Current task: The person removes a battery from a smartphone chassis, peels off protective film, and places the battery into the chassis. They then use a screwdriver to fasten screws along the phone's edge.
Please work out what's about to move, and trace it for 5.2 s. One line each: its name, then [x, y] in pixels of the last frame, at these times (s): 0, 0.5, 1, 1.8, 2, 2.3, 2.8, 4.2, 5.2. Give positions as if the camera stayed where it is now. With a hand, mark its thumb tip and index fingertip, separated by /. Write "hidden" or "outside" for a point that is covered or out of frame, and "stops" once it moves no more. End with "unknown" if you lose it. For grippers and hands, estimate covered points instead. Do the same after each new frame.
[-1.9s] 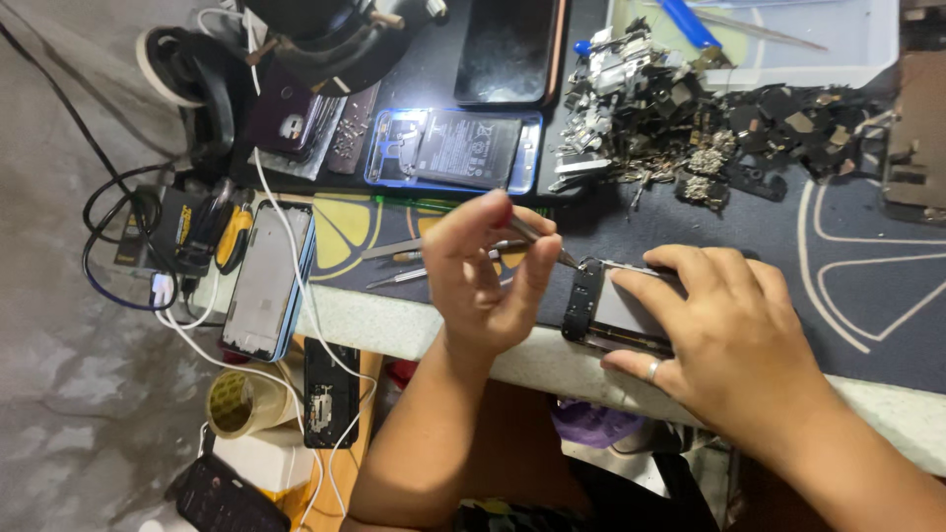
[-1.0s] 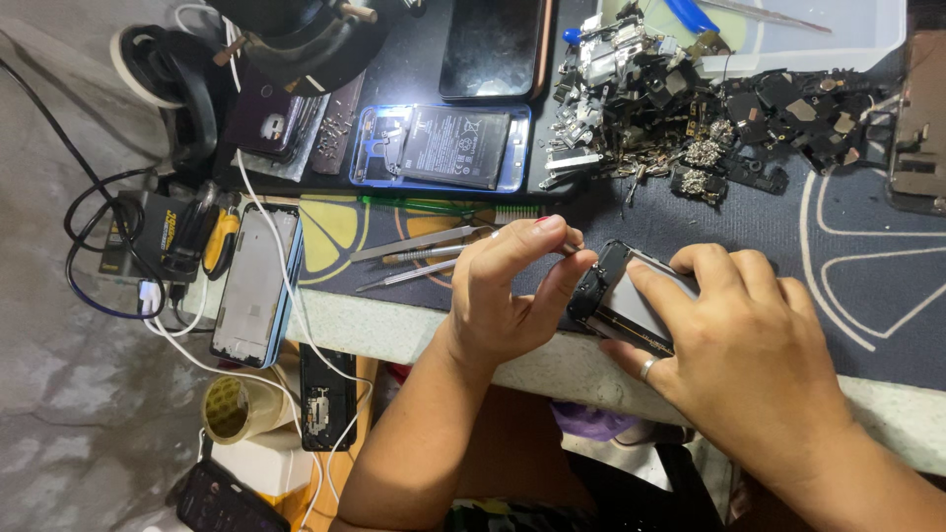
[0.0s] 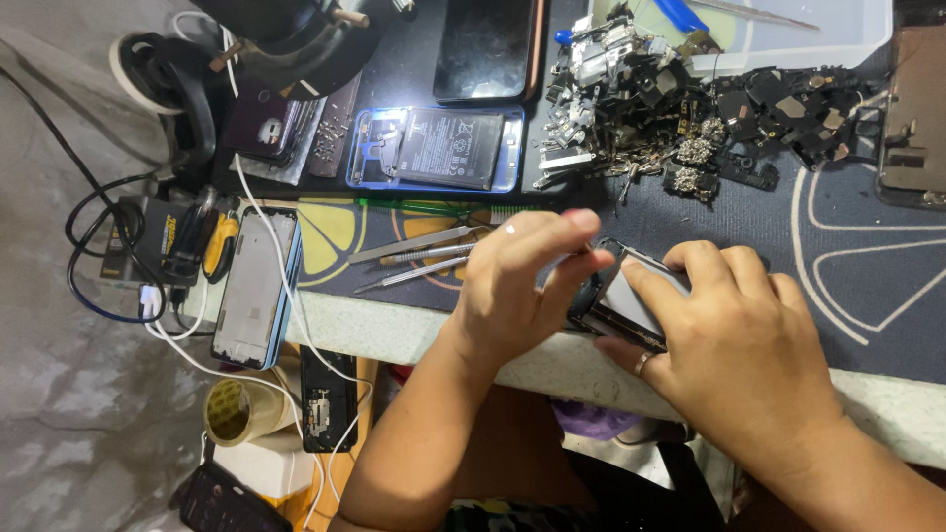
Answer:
precision screwdriver with red cap: [581, 247] [586, 247] [589, 251] [594, 258] [591, 254] [590, 257] [578, 246] [550, 229] [565, 258]
left hand: [604, 251]/[577, 213] [603, 257]/[577, 213] [591, 253]/[583, 217] [599, 259]/[588, 230] [597, 257]/[586, 229] [595, 260]/[585, 228] [590, 254]/[565, 215] [574, 245]/[496, 183] [584, 261]/[549, 237]
right hand: [608, 350]/[633, 277] [606, 351]/[619, 264] [606, 357]/[621, 261] [608, 358]/[621, 262] [606, 360]/[617, 259] [607, 360]/[616, 258] [606, 359]/[620, 262] [612, 303]/[634, 281] [619, 355]/[639, 264]

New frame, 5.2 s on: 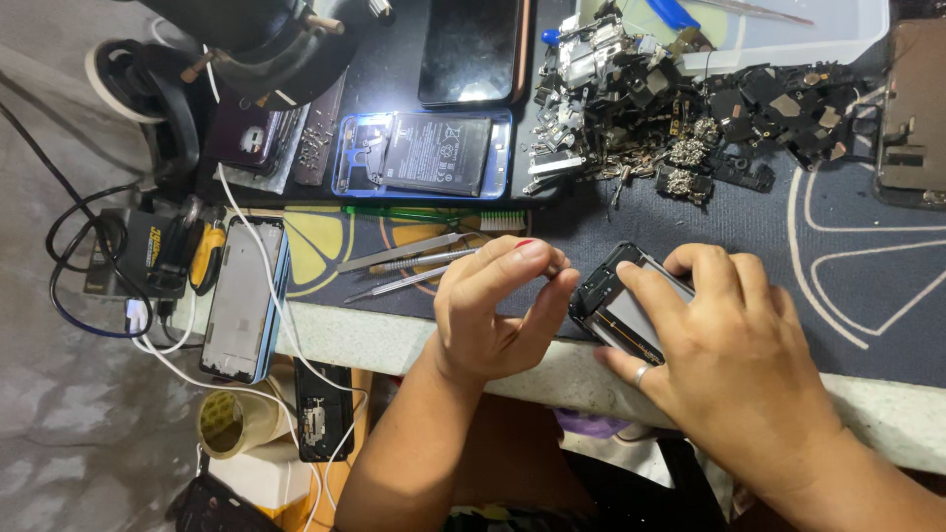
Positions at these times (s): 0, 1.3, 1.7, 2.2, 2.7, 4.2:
precision screwdriver with red cap: [550, 267] [564, 267] [563, 261] [573, 261] [575, 269] [582, 262]
left hand: [571, 268]/[531, 249] [580, 276]/[549, 245] [584, 273]/[546, 236] [580, 272]/[559, 236] [592, 280]/[561, 242] [588, 270]/[568, 234]

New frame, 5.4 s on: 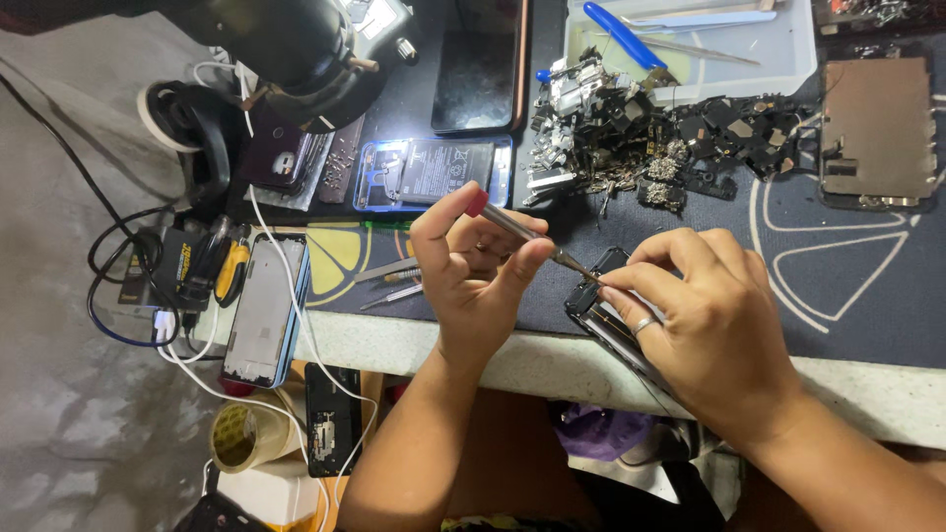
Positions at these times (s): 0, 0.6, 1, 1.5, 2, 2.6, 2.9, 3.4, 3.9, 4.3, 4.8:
precision screwdriver with red cap: [529, 236] [516, 236] [556, 258] [574, 257] [597, 262] [584, 257] [577, 257] [587, 267] [583, 259] [583, 263] [576, 260]
left hand: [541, 247]/[472, 191] [538, 244]/[464, 198] [580, 273]/[532, 235] [590, 277]/[560, 233] [600, 281]/[600, 244] [598, 282]/[576, 243] [592, 283]/[561, 241] [590, 280]/[568, 242] [586, 269]/[567, 231] [595, 280]/[564, 234] [602, 284]/[557, 238]
right hand: [606, 302]/[610, 286] [589, 312]/[617, 273] [606, 359]/[619, 259] stops

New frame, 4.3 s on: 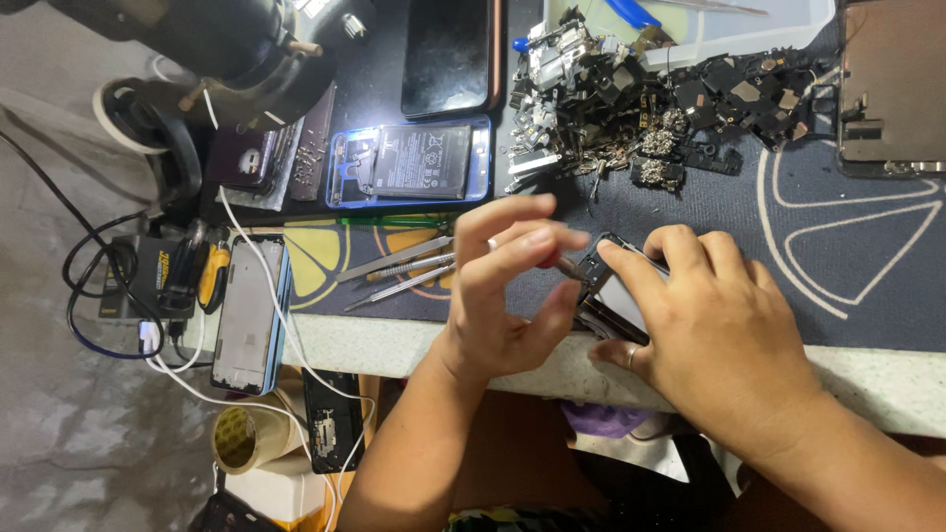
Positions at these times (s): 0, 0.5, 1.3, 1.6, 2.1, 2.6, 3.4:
precision screwdriver with red cap: [563, 263] [556, 259] [536, 238] [508, 232] [503, 233] [491, 237] [529, 253]
left hand: [580, 278]/[536, 235] [589, 281]/[528, 239] [567, 261]/[493, 203] [523, 248]/[438, 193] [521, 247]/[437, 195] [513, 244]/[430, 211] [553, 256]/[508, 227]
right hand: [600, 356]/[609, 247] [600, 358]/[608, 249] [597, 356]/[611, 244] [611, 303]/[618, 268] [610, 288]/[609, 270] [594, 356]/[588, 252] [594, 353]/[601, 260]

